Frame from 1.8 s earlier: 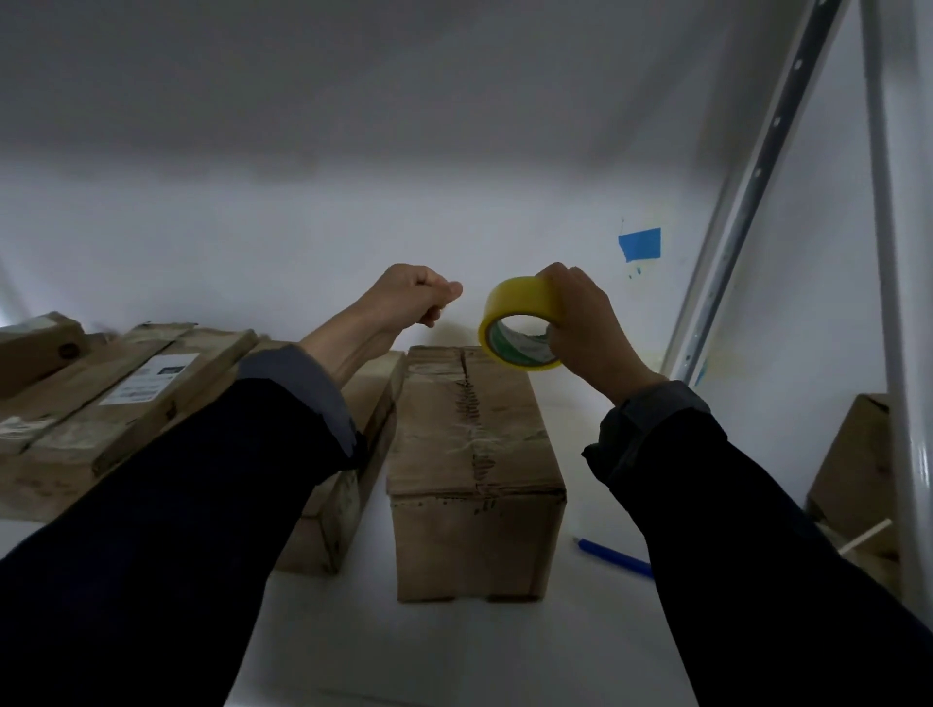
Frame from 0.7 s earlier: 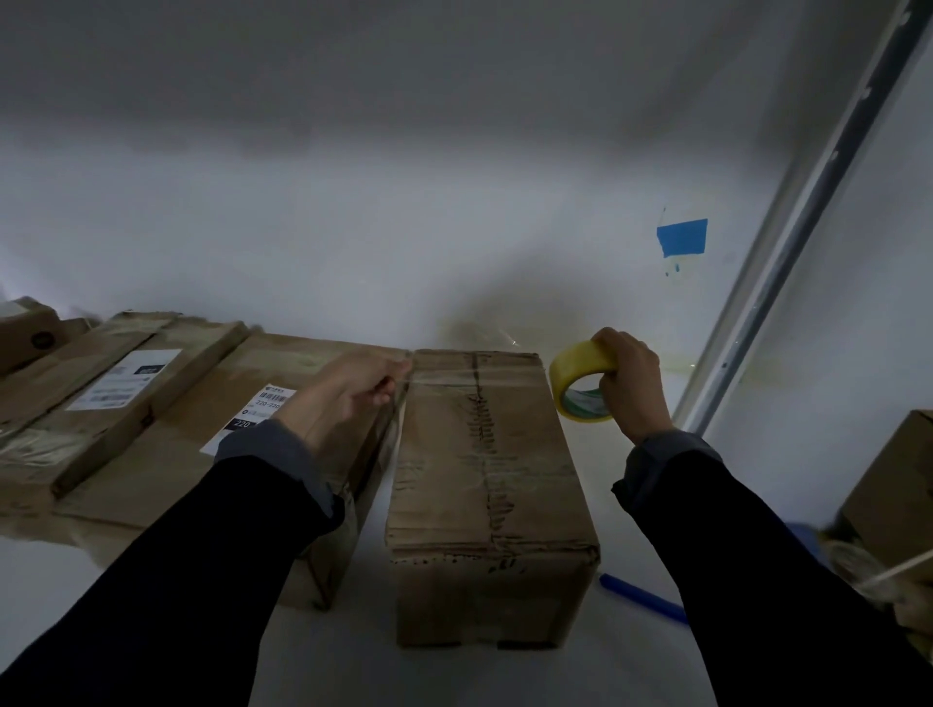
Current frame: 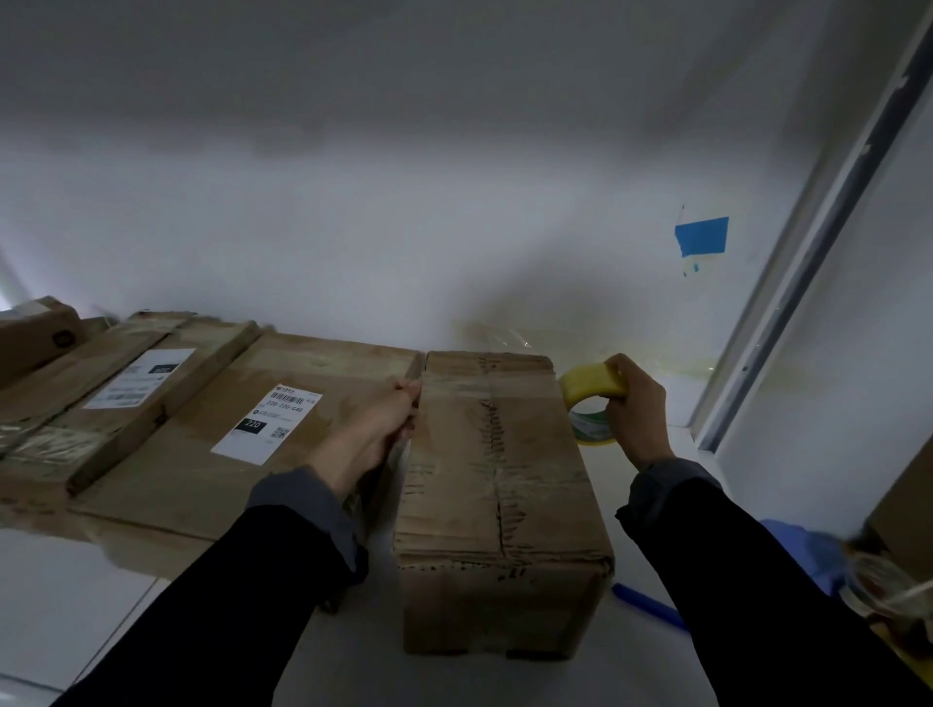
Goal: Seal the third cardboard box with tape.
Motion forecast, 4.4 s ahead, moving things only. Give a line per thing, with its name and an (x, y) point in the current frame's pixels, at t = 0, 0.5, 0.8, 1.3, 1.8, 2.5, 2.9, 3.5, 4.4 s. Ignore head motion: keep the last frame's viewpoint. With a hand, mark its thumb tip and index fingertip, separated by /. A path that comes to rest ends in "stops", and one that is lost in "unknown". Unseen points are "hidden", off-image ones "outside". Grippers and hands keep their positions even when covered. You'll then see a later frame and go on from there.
brown cardboard box: (499, 499) (499, 499) (493, 499) (478, 501) (494, 567) (443, 600) (449, 595) (448, 582) (445, 581)
yellow tape roll: (593, 404) (594, 405) (594, 404) (594, 385) (529, 375) (400, 411) (412, 405) (564, 424) (593, 418)
left hand: (419, 381)/(426, 391) (438, 361)/(440, 370) (462, 387)/(421, 359) (430, 399)/(436, 426) (401, 470)/(427, 498) (411, 490)/(420, 443) (416, 486)/(425, 445) (426, 473)/(410, 397) (527, 507)/(475, 417)
right hand: (623, 406)/(606, 378) (626, 407)/(606, 371) (608, 400)/(631, 366) (585, 406)/(594, 385) (555, 387)/(567, 363) (411, 430)/(437, 393) (437, 413)/(436, 369) (607, 431)/(558, 364) (633, 416)/(622, 368)

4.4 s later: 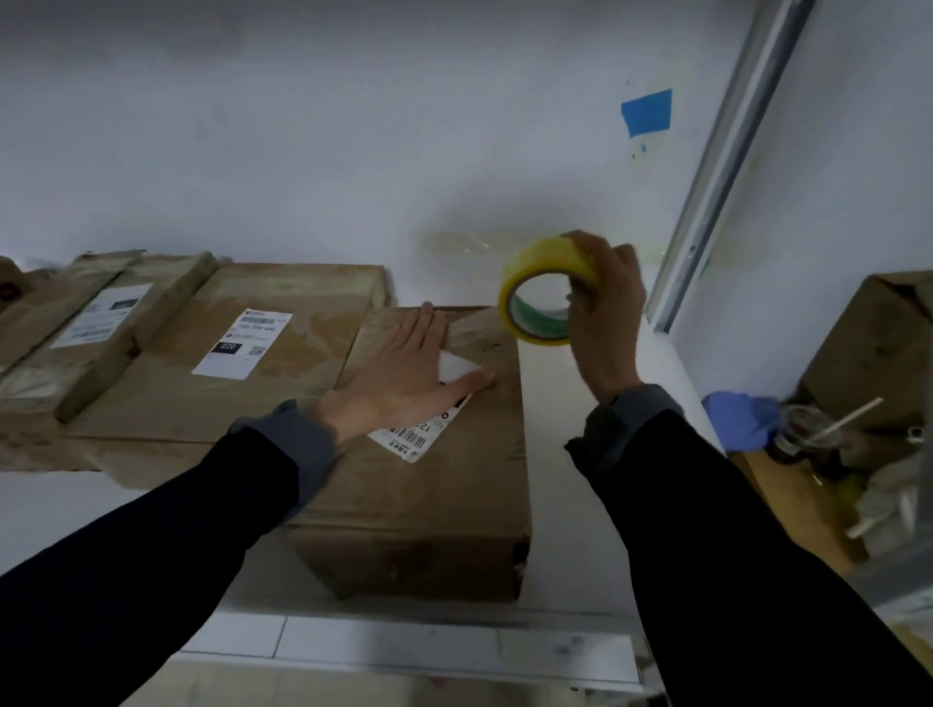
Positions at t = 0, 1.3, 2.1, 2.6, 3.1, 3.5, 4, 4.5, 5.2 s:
brown cardboard box: (430, 452) (434, 442) (490, 458) (479, 464) (480, 452) (484, 451) (481, 453) stops
yellow tape roll: (548, 292) (574, 334) (447, 284) (426, 293) (525, 290) (522, 288) (512, 285) (581, 256) (585, 344)
left hand: (494, 372)/(441, 310) (377, 353)/(388, 359) (399, 407)/(421, 409) (449, 345)/(418, 306) (444, 347)/(423, 293) (467, 352)/(414, 293) (510, 349)/(441, 290) (509, 357)/(437, 291) (478, 329)/(434, 292)
right hand: (584, 285)/(572, 241) (573, 359)/(577, 339) (470, 296)/(486, 276) (445, 315)/(468, 288) (549, 277)/(547, 234) (543, 266)/(555, 257) (528, 287)/(525, 284) (611, 234)/(584, 201) (607, 340)/(597, 312)

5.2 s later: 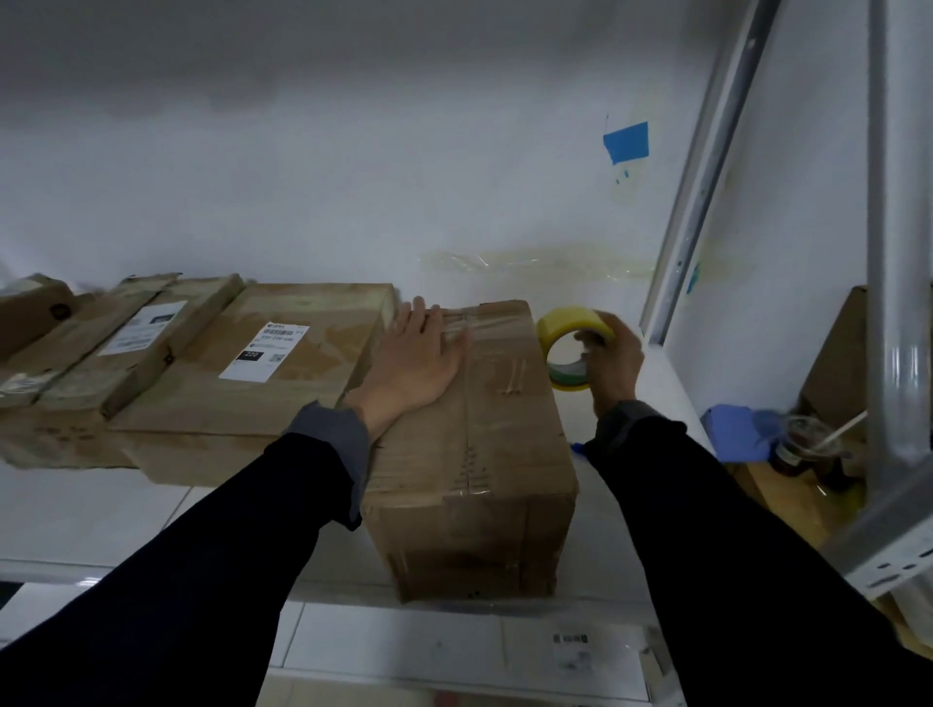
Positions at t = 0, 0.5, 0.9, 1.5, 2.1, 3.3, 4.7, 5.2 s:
brown cardboard box: (469, 445) (464, 441) (497, 465) (464, 477) (473, 468) (473, 467) (513, 459) (514, 451)
yellow tape roll: (574, 348) (575, 325) (488, 285) (413, 316) (518, 313) (591, 366) (454, 300) (642, 291)
left hand: (472, 330)/(434, 301) (409, 339)/(422, 371) (406, 410)/(422, 435) (438, 372)/(417, 345) (446, 376)/(411, 325) (516, 385)/(483, 336) (478, 353)/(453, 305) (465, 353)/(457, 309)
right hand: (595, 344)/(584, 318) (560, 347)/(585, 316) (498, 295)/(517, 259) (433, 327)/(446, 305) (553, 309)/(535, 271) (611, 362)/(603, 329) (469, 314)/(488, 286) (681, 293)/(657, 258)

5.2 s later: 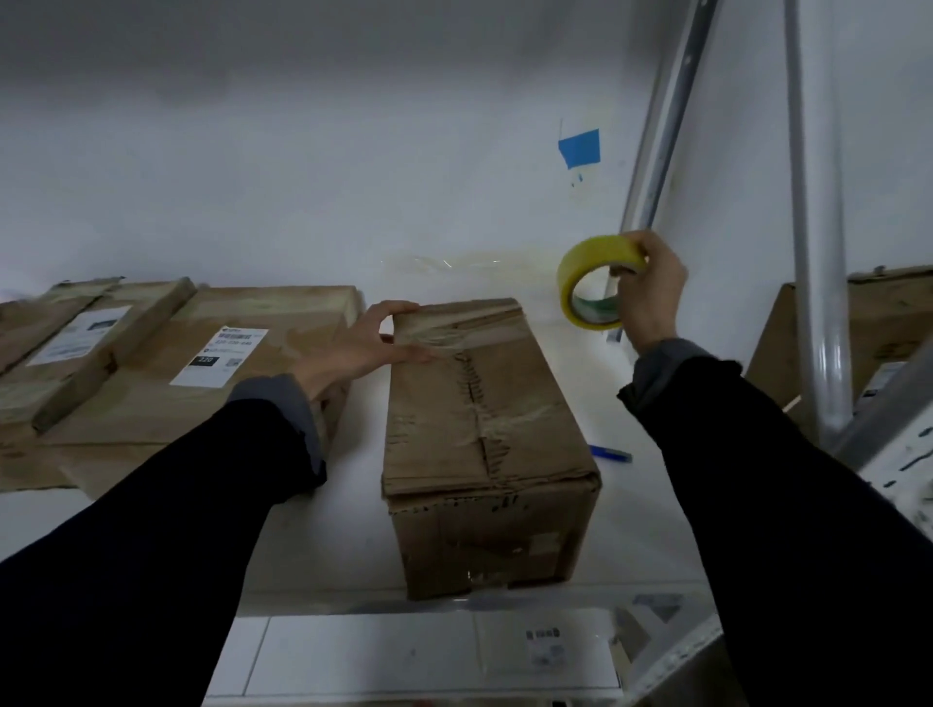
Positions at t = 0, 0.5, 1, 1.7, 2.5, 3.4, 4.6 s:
yellow tape roll: (601, 283) (573, 360) (570, 363) (565, 364) (567, 369) (566, 367) (567, 358)
blue pen-shaped cutter: (608, 453) (608, 453) (599, 452) (607, 379) (566, 317) (558, 322) (599, 456)
left hand: (432, 349)/(423, 306) (465, 357)/(442, 310) (518, 338)/(518, 304) (555, 327)/(558, 326) (554, 320)/(548, 335) (559, 321)/(551, 331) (570, 324)/(568, 328)
right hand: (635, 287)/(612, 254) (582, 352)/(583, 350) (571, 445)/(572, 434) (605, 401)/(601, 382) (568, 322)/(556, 315) (564, 323)/(548, 318) (577, 366)/(582, 330)

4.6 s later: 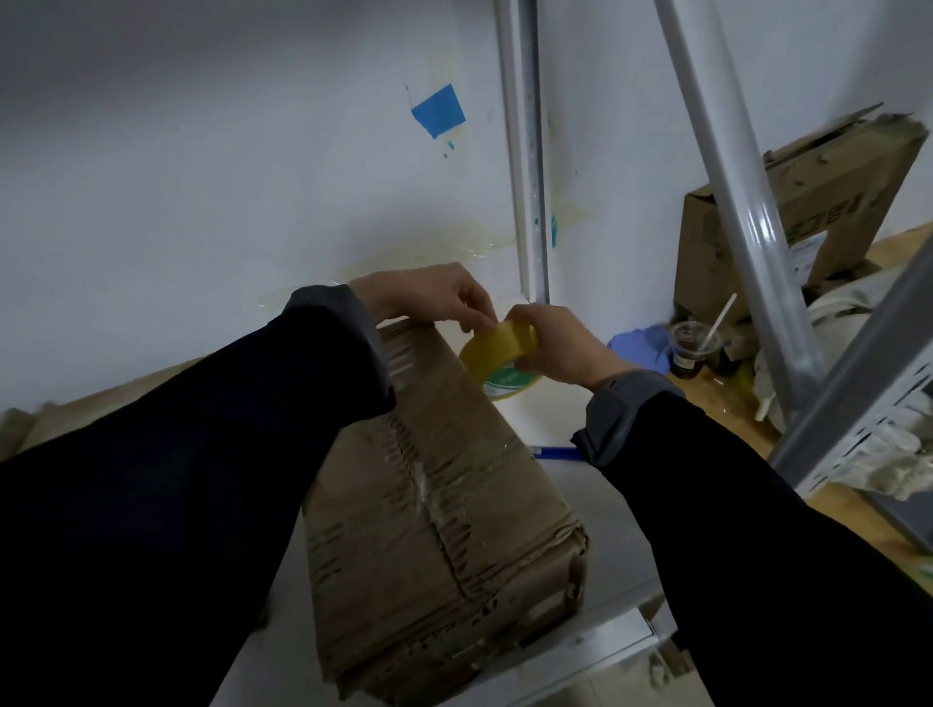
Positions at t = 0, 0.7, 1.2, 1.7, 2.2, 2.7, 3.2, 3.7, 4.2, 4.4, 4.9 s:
brown cardboard box: (437, 518) (437, 518) (437, 518) (437, 518) (437, 518) (437, 518) (437, 518) (433, 516) (430, 527) (389, 550) (339, 553)
yellow tape roll: (501, 359) (484, 314) (486, 323) (493, 312) (508, 343) (522, 371) hidden hidden hidden (499, 469) (499, 469)
left hand: (493, 323)/(492, 325) (469, 286)/(452, 275) (453, 267)/(450, 265) (451, 243)/(451, 241) (485, 304)/(446, 229) (383, 322)/(359, 321) (389, 379)/(331, 352) (409, 417)/(340, 352) (382, 527)/(286, 394) (332, 394)/(290, 350) (254, 396)/(246, 365)
right hand: (515, 364)/(508, 321) (460, 338)/(495, 311) (469, 301)/(488, 282) (485, 291)/(496, 269) (498, 331)/(508, 288) (495, 404)/(499, 388) (368, 346)/(363, 320) (380, 375)/(369, 332) (429, 384)/(450, 332) (403, 379)/(384, 376) (347, 285)/(340, 268)

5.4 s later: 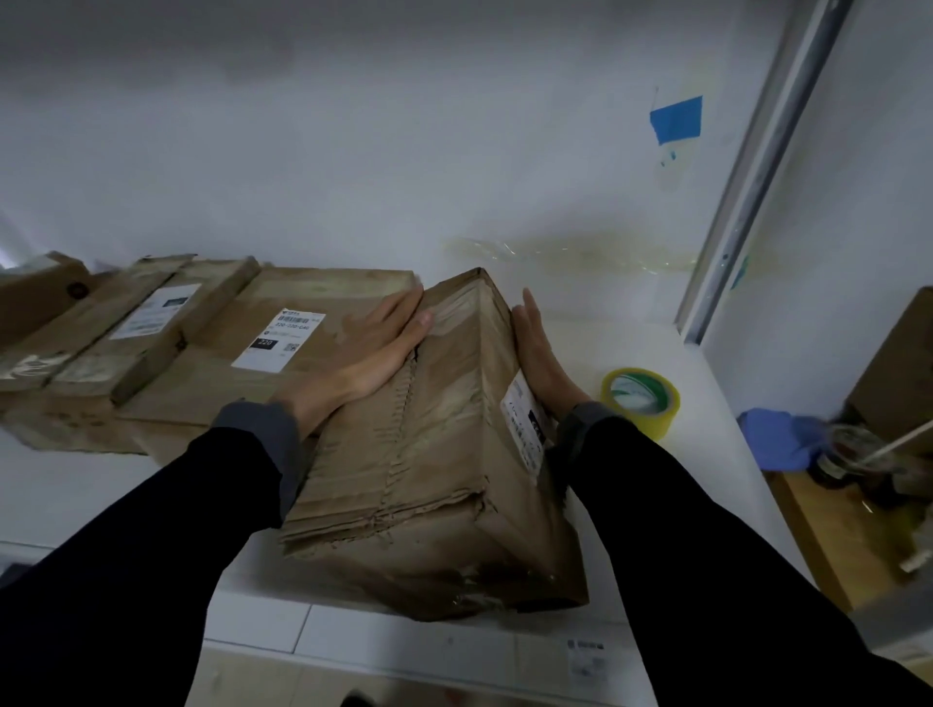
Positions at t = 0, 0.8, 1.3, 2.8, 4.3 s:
brown cardboard box: (437, 452) (445, 454) (451, 459) (504, 439) (504, 425)
left hand: (428, 309)/(422, 281) (436, 309)/(429, 282) (449, 308)/(438, 285) (561, 305)/(527, 272) (538, 313)/(514, 281)
right hand: (513, 303)/(524, 287) (519, 331)/(540, 317) (545, 368)/(555, 325) (569, 327)/(562, 349) (564, 357)/(585, 374)

